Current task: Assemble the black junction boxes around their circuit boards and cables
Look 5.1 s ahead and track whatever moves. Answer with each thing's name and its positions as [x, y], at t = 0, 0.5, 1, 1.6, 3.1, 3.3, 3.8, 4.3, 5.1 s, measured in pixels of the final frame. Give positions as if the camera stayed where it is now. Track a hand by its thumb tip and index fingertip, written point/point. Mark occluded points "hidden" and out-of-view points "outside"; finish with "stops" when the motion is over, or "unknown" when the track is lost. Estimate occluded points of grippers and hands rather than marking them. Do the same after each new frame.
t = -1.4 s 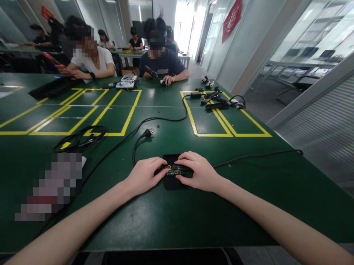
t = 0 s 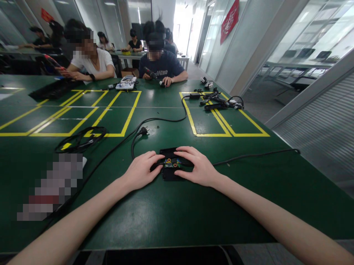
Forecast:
green circuit board with black power cables: [171, 163] [171, 161] [171, 159] [173, 170] [171, 164] [171, 165] [172, 168] [172, 168] hidden
black junction box base: [174, 175] [173, 171] stops
black junction box cover: [169, 152] [167, 149] [167, 149] [167, 149] [167, 149] [167, 149] [173, 155] [173, 156] [173, 165]
left hand: [160, 165]/[165, 159] [160, 163]/[165, 157] [160, 161]/[163, 159] [166, 178]/[168, 165] [158, 158]/[160, 154] [164, 168]/[164, 154] [163, 173]/[167, 161] stops
right hand: [175, 172]/[174, 156] [178, 178]/[179, 173] [185, 159]/[180, 160] [187, 169]/[184, 170] [186, 161]/[181, 159] [186, 156]/[178, 149] [183, 159]/[179, 152] [183, 160]/[176, 151] [183, 161]/[177, 158]

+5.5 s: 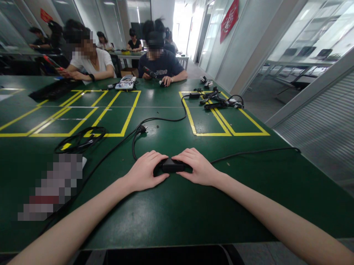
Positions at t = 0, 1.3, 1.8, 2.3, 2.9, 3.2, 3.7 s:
black junction box base: [173, 170] [174, 172] [168, 173] [172, 170] [172, 170] [195, 151] [250, 125]
black junction box cover: [173, 164] [174, 167] [168, 169] [172, 165] [173, 165] [195, 147] [251, 122]
left hand: [169, 173]/[170, 160] [174, 175]/[171, 166] [175, 176]/[173, 172] [174, 174]/[168, 167] [172, 171]/[170, 169] [169, 169]/[173, 147] [170, 177]/[174, 167]
right hand: [177, 171]/[171, 162] [177, 173]/[172, 165] [179, 173]/[176, 171] [179, 173]/[179, 169] [177, 179]/[165, 168] [193, 153]/[185, 140] [243, 123]/[245, 115]

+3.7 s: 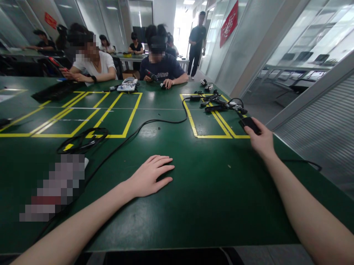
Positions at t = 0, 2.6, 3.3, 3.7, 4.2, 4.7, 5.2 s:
green circuit board with black power cables: hidden [242, 133] [179, 172] [179, 174] [177, 171] [177, 170] [174, 167]
black junction box base: [249, 128] [237, 135] [180, 182] [181, 187] [180, 186] [179, 182] [177, 179]
black junction box cover: [251, 124] hidden [175, 162] [178, 160] [174, 156] stops
left hand: [171, 179]/[175, 169] [170, 182]/[176, 169] [173, 178]/[173, 164] [173, 185]/[178, 162] [169, 171]/[173, 161] [168, 170]/[167, 168] [167, 167]/[169, 162]
right hand: [243, 126]/[245, 118] [237, 134]/[240, 130] [180, 179]/[172, 168] [181, 181]/[171, 167] [179, 180]/[171, 162] [178, 175]/[171, 165] [181, 180]/[179, 172]

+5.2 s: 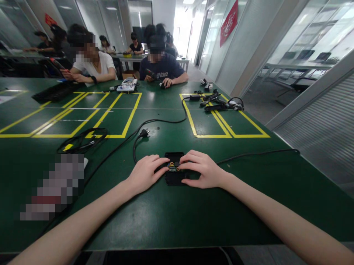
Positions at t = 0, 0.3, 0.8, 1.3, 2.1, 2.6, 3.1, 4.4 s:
green circuit board with black power cables: [174, 166] [174, 166] [174, 165] [175, 164] [176, 174] [174, 168] stops
black junction box base: [176, 179] [176, 178] [177, 178] [177, 177] [177, 177] [175, 172] stops
left hand: [167, 167]/[169, 162] [167, 166]/[166, 163] [166, 165]/[167, 161] [165, 164]/[166, 155] [164, 173]/[166, 171] [164, 167]/[165, 169] [163, 168]/[166, 169] [167, 175]/[167, 167]
right hand: [180, 180]/[178, 171] [178, 178]/[175, 177] [183, 186]/[183, 177] [185, 165]/[183, 162] [186, 171]/[185, 172] [185, 171]/[182, 166] [183, 172]/[183, 168] [183, 160]/[177, 148]

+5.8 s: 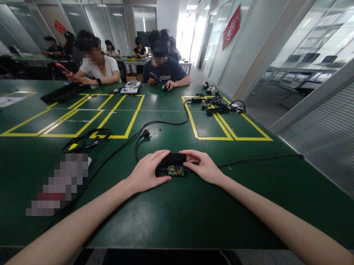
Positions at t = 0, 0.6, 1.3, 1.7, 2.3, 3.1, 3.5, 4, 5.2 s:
black junction box base: [176, 174] [176, 175] [177, 173] [178, 175] [178, 178] [177, 180] [177, 179] [173, 176] [222, 127]
black junction box cover: [176, 158] [175, 161] [177, 167] [178, 170] [178, 174] [177, 175] [177, 175] [173, 172] [223, 124]
left hand: [168, 177]/[172, 152] [169, 177]/[171, 153] [170, 176]/[170, 165] [172, 178]/[172, 167] [174, 178]/[175, 171] [178, 184]/[175, 171] [178, 183]/[173, 170] [177, 179]/[169, 173] [166, 169]/[171, 159]
right hand: [183, 164]/[177, 154] [184, 162]/[178, 152] [182, 177]/[174, 164] [185, 178]/[172, 165] [180, 181]/[173, 172] [178, 183]/[175, 172] [182, 178]/[174, 169] [187, 171]/[174, 167] [224, 130]/[222, 119]

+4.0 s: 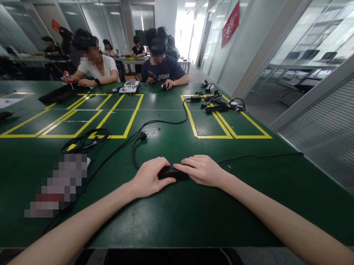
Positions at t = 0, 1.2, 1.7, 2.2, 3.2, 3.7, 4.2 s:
black junction box base: [173, 175] [222, 126] [243, 132] hidden hidden [240, 135] hidden
black junction box cover: [173, 171] [223, 122] [244, 128] hidden hidden hidden hidden
left hand: [176, 178]/[169, 172] [165, 169]/[171, 158] [166, 170]/[169, 163] stops
right hand: [186, 170]/[174, 166] [223, 128]/[222, 117] [240, 130]/[242, 125] unknown

